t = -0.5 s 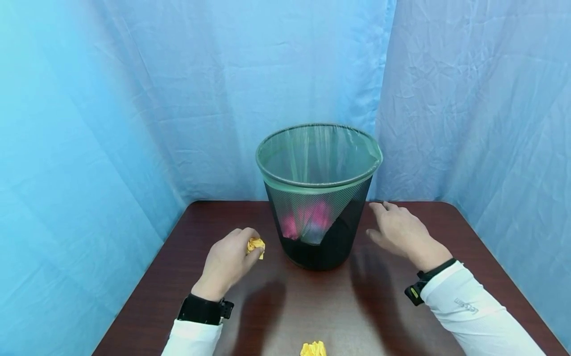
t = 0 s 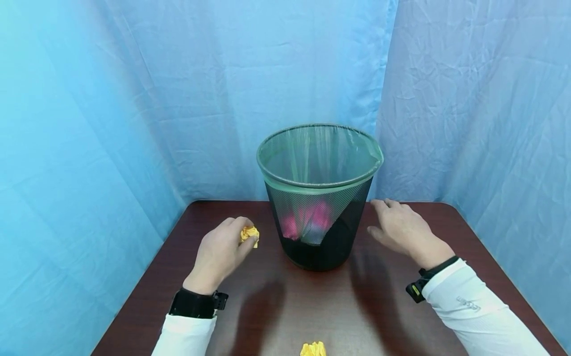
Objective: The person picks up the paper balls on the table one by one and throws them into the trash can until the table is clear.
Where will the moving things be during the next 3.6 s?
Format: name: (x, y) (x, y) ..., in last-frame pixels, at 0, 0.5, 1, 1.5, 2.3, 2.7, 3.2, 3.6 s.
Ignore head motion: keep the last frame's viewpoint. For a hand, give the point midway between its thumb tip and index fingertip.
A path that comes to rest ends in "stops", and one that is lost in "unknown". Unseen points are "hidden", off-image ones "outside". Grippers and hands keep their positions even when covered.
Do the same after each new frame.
crumpled yellow paper ball: (250, 235) (244, 226) (239, 215) (235, 202) (237, 181) (247, 171) (263, 161) (270, 153)
left hand: (254, 235) (249, 225) (244, 215) (241, 202) (243, 180) (253, 169) (268, 160) (276, 152)
right hand: (372, 214) (373, 211) (375, 205) (376, 200) (377, 196) (378, 193) stops

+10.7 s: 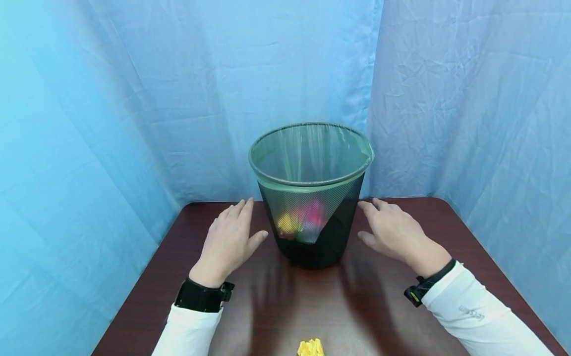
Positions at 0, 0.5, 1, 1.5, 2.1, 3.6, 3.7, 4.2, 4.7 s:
right hand: (361, 219) (356, 233) (344, 251) (334, 264) (318, 289) (301, 353) (300, 355) outside outside

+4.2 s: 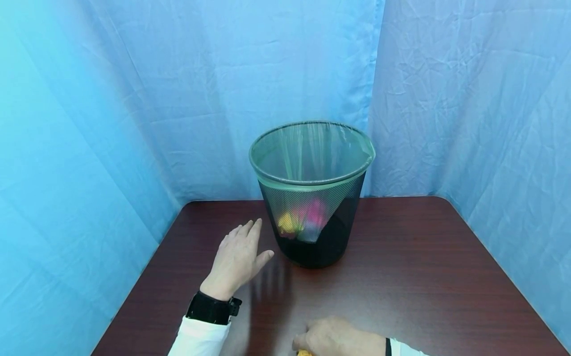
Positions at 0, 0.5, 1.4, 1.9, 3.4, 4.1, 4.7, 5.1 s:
crumpled yellow paper ball: (305, 353) (307, 350) (311, 349) (311, 349) (318, 308) (328, 281) (339, 257) (347, 242)
right hand: outside outside outside outside (315, 311) (326, 284) (336, 259) (344, 242)

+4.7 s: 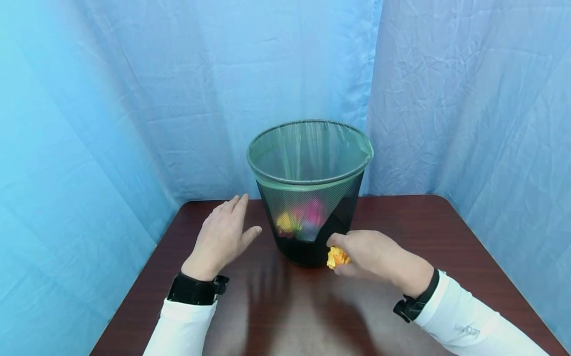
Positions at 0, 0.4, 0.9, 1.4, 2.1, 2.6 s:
crumpled yellow paper ball: (337, 257) (345, 242) (356, 222) (366, 205) (377, 184) (381, 168)
left hand: (254, 213) (254, 209) (253, 205) (251, 198) (250, 193) (249, 192)
right hand: (334, 259) (342, 242) (353, 224) (362, 208) (372, 186) (376, 171)

